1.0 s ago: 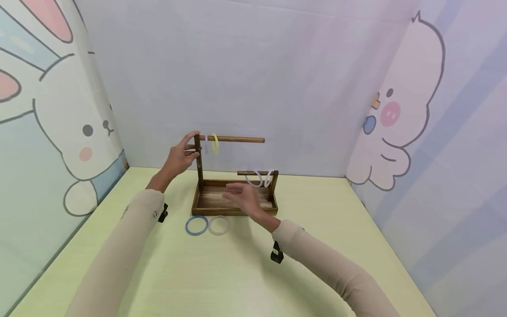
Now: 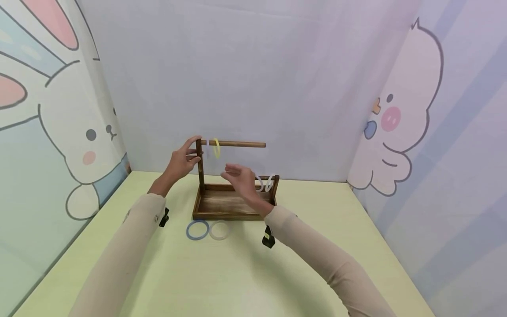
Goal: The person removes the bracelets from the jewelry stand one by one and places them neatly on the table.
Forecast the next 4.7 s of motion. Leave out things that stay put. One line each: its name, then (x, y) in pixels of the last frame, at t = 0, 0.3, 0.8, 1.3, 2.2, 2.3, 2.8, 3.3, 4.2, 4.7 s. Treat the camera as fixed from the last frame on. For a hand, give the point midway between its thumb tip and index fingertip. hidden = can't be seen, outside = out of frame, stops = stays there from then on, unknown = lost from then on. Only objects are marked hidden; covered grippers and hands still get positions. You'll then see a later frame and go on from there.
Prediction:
yellow bracelet: (217, 149) (217, 149) (217, 149) (217, 149) (217, 149) (217, 149) (220, 149) (225, 150) (228, 151) (230, 150)
right hand: (221, 170) (222, 164) (220, 157) (215, 152) (217, 150) (218, 150) (222, 150) (226, 151) (230, 151) (232, 151)

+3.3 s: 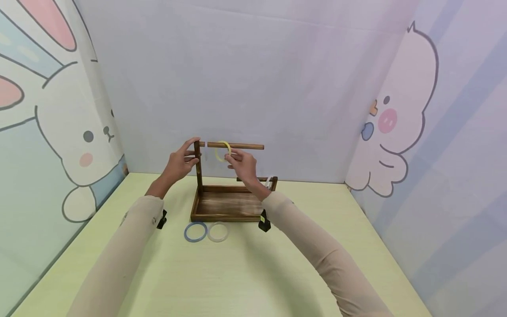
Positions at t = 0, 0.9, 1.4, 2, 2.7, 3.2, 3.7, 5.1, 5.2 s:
yellow bracelet: (223, 151) (226, 152) (228, 151) (234, 152) (243, 152) (247, 153) (251, 152) (265, 154) (266, 154)
right hand: (225, 152) (228, 152) (231, 152) (237, 153) (246, 154) (251, 154) (255, 154) (270, 154) (271, 155)

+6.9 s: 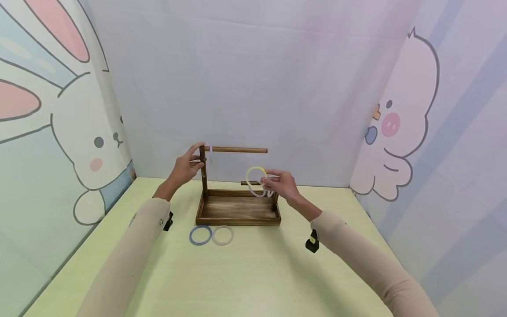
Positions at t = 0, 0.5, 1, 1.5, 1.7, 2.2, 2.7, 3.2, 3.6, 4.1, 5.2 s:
yellow bracelet: (256, 177) (252, 190) (250, 207) (246, 221) (247, 226) (245, 231) (244, 233) stops
right hand: (264, 176) (260, 188) (257, 206) (253, 219) (253, 223) (252, 230) (252, 232) (253, 233) (254, 233) (255, 233) (256, 229)

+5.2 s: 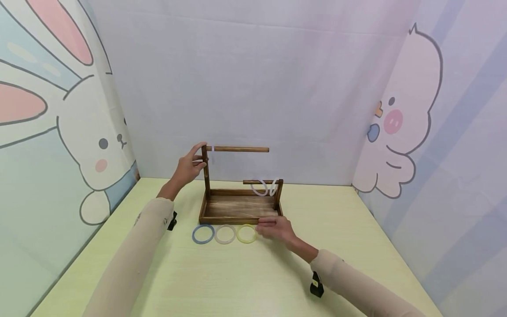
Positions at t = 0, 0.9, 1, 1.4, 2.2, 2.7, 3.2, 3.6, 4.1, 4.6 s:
right hand: (258, 228) (240, 206) (237, 204) (229, 199) (220, 184) (219, 173) (215, 164) (213, 160) (210, 158) (209, 156)

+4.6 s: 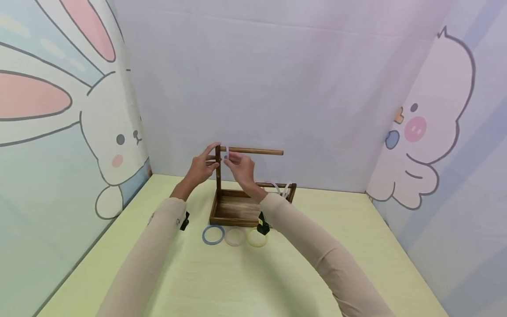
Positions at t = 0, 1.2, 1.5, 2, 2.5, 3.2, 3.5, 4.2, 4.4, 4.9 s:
lavender bracelet: (227, 156) (232, 157) (235, 157) (243, 158) (252, 158) (263, 159) (266, 160) (270, 160) (272, 159) (275, 160)
right hand: (223, 156) (233, 156) (238, 156) (245, 157) (254, 158) (265, 159) (268, 159) (274, 160) (275, 159) (279, 160)

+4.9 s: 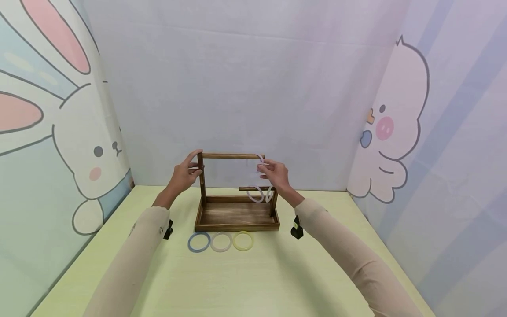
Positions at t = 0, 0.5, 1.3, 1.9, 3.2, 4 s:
lavender bracelet: (256, 164) (260, 164) (269, 165) (269, 171) (269, 194) (266, 222)
right hand: (259, 163) (265, 163) (275, 165) (277, 168) (279, 190) (274, 220)

